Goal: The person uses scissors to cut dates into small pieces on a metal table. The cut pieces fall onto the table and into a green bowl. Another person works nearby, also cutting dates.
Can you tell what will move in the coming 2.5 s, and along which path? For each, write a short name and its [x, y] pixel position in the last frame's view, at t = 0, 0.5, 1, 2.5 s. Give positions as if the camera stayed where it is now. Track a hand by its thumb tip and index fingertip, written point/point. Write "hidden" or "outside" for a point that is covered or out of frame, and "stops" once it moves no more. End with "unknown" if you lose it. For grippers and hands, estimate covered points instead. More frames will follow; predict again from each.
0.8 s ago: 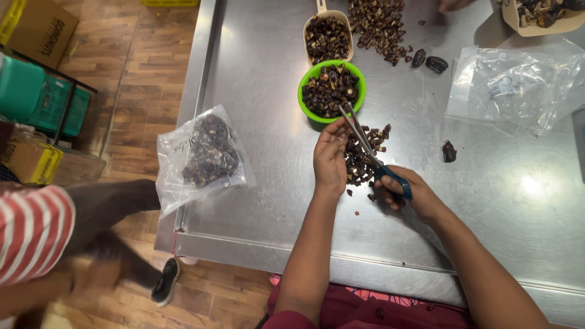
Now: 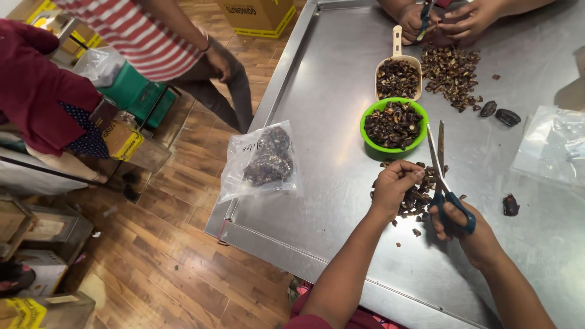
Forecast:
blue-handled scissors: [443, 187] [476, 197] [471, 207] [513, 188]
dark brown date: [510, 205] [510, 205] [508, 216] [467, 198]
left hand: [421, 174]/[420, 170] [461, 215]/[469, 208] [492, 231]/[504, 224] [467, 204]/[474, 185]
right hand: [444, 203]/[432, 212] [456, 212]/[466, 209] [456, 220]/[474, 216] [474, 204]/[493, 196]

